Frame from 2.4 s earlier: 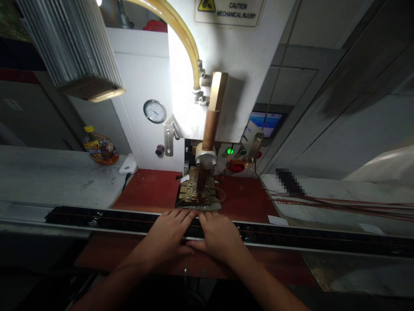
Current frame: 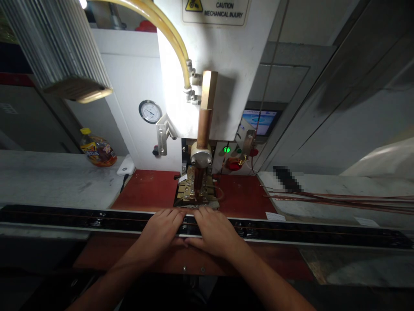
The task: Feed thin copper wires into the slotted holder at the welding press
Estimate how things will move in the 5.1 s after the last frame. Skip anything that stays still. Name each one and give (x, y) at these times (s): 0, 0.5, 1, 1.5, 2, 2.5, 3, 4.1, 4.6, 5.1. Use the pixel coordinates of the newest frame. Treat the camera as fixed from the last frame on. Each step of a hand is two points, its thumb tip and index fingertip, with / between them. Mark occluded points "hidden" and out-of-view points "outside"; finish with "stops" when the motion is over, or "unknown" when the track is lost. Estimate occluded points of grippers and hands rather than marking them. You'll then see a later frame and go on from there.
long aluminium rail with black slotted holder: (204, 226) (199, 227) (198, 227) (196, 226) (191, 227) stops
left hand: (190, 242)/(187, 217) (171, 243)/(169, 218) (164, 240)/(165, 218) (165, 239)/(168, 213) (190, 245)/(193, 215) (186, 243)/(186, 217) (165, 240)/(167, 216) (186, 250)/(189, 214) (188, 243)/(187, 217) (180, 244)/(181, 214)
right hand: (186, 241)/(192, 217) (208, 244)/(213, 220) (208, 243)/(213, 217) (204, 242)/(212, 222) (187, 242)/(196, 219) (191, 244)/(198, 220) (214, 244)/(220, 220) (199, 242)/(208, 223) (186, 243)/(198, 222) (198, 243)/(204, 221)

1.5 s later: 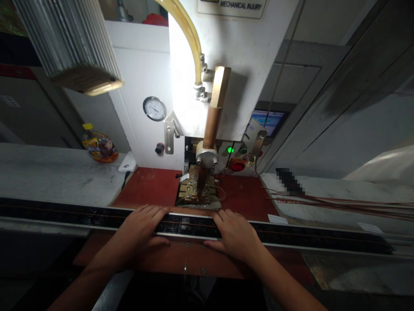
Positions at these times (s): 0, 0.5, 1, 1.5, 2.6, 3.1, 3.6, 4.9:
left hand: (166, 239)/(170, 213) (192, 246)/(195, 216) (187, 244)/(188, 217) (166, 239)/(169, 215) (188, 251)/(191, 214) (189, 244)/(189, 217) (181, 244)/(183, 214) (178, 246)/(180, 212)
right hand: (205, 242)/(213, 222) (189, 242)/(198, 220) (192, 244)/(200, 220) (215, 245)/(222, 221) (201, 243)/(210, 223) (188, 243)/(199, 222) (200, 244)/(206, 222) (199, 244)/(208, 223)

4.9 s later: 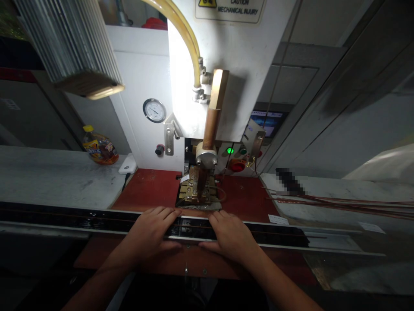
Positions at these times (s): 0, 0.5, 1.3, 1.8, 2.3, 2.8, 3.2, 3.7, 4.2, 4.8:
long aluminium rail with black slotted holder: (190, 228) (191, 228) (186, 228) (183, 228) (181, 228) (173, 228) (170, 227) (168, 227) (163, 227) (161, 227)
left hand: (179, 247)/(181, 213) (195, 251)/(196, 216) (183, 248)/(186, 219) (176, 246)/(180, 217) (179, 249)/(182, 211) (191, 255)/(195, 212) (190, 247)/(188, 219) (182, 246)/(183, 219) (174, 246)/(174, 219) (183, 249)/(184, 214)
right hand: (200, 245)/(209, 224) (190, 244)/(200, 223) (203, 246)/(210, 223) (208, 247)/(216, 224) (203, 247)/(212, 225) (191, 247)/(199, 220) (187, 247)/(198, 225) (204, 248)/(210, 225) (206, 246)/(214, 225) (202, 246)/(210, 225)

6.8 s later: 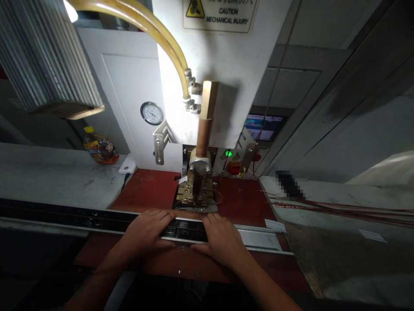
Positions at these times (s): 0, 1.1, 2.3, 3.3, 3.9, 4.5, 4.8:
long aluminium rail with black slotted holder: (148, 225) (142, 224) (144, 224) (138, 223) (136, 223) (139, 217) (138, 216)
left hand: (175, 242)/(176, 218) (169, 243)/(171, 219) (168, 242)/(172, 216) (172, 242)/(168, 218) (173, 229)/(172, 209) (180, 228)/(177, 206) (177, 231)/(174, 208)
right hand: (193, 247)/(203, 226) (192, 245)/(200, 225) (209, 243)/(209, 220) (204, 246)/(209, 218) (210, 238)/(210, 214) (208, 233)/(212, 212) (208, 231)/(213, 211)

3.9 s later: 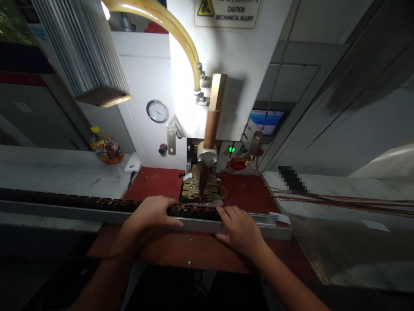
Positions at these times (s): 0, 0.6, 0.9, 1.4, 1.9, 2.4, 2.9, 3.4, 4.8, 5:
long aluminium rail with black slotted holder: (146, 217) (148, 211) (147, 211) (145, 209) (143, 206) (143, 203) (143, 202) (144, 202) (140, 202) (141, 202)
left hand: (181, 222)/(179, 204) (188, 221)/(184, 200) (185, 224)/(181, 202) (180, 220)/(176, 201) (172, 214)/(172, 198) (173, 215)/(170, 196) (174, 216)/(170, 196) (175, 216)/(171, 197) (174, 215)/(171, 198) (175, 216)/(173, 194)
right hand: (218, 230)/(217, 208) (215, 225)/(218, 206) (215, 224)/(219, 205) (209, 224)/(217, 204) (203, 221)/(212, 202) (201, 218)/(210, 203) (201, 217)/(211, 203) (202, 217)/(211, 203) (226, 180)/(224, 182) (229, 183)/(226, 186)

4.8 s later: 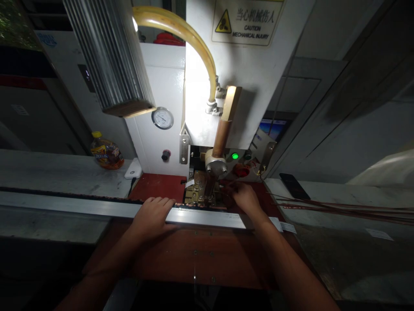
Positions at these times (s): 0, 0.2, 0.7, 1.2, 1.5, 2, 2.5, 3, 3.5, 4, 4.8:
long aluminium rail with black slotted holder: (142, 211) (143, 211) (147, 210) (149, 210) (149, 210) (149, 210) (148, 209) (146, 211) (149, 210) stops
thin dark wire with copper tips: (235, 189) (240, 196) (244, 219) (237, 227) (236, 221) (238, 222) (243, 202) (240, 197) (238, 201) stops
left hand: (178, 225)/(174, 206) (179, 226)/(177, 202) (203, 227)/(198, 207) (219, 228)/(218, 221) (215, 221)/(218, 225) (217, 224)/(218, 228) (193, 215)/(188, 201) (183, 216)/(176, 207) (185, 221)/(179, 206) (181, 226)/(176, 206) (182, 225)/(177, 207)
right hand: (230, 187)/(228, 189) (234, 191)/(231, 194) (233, 217)/(228, 221) (227, 224)/(222, 231) (221, 226)/(220, 213) (219, 220)/(219, 226) (226, 202)/(226, 208) (225, 198)/(224, 203) (224, 202)/(223, 206) stops

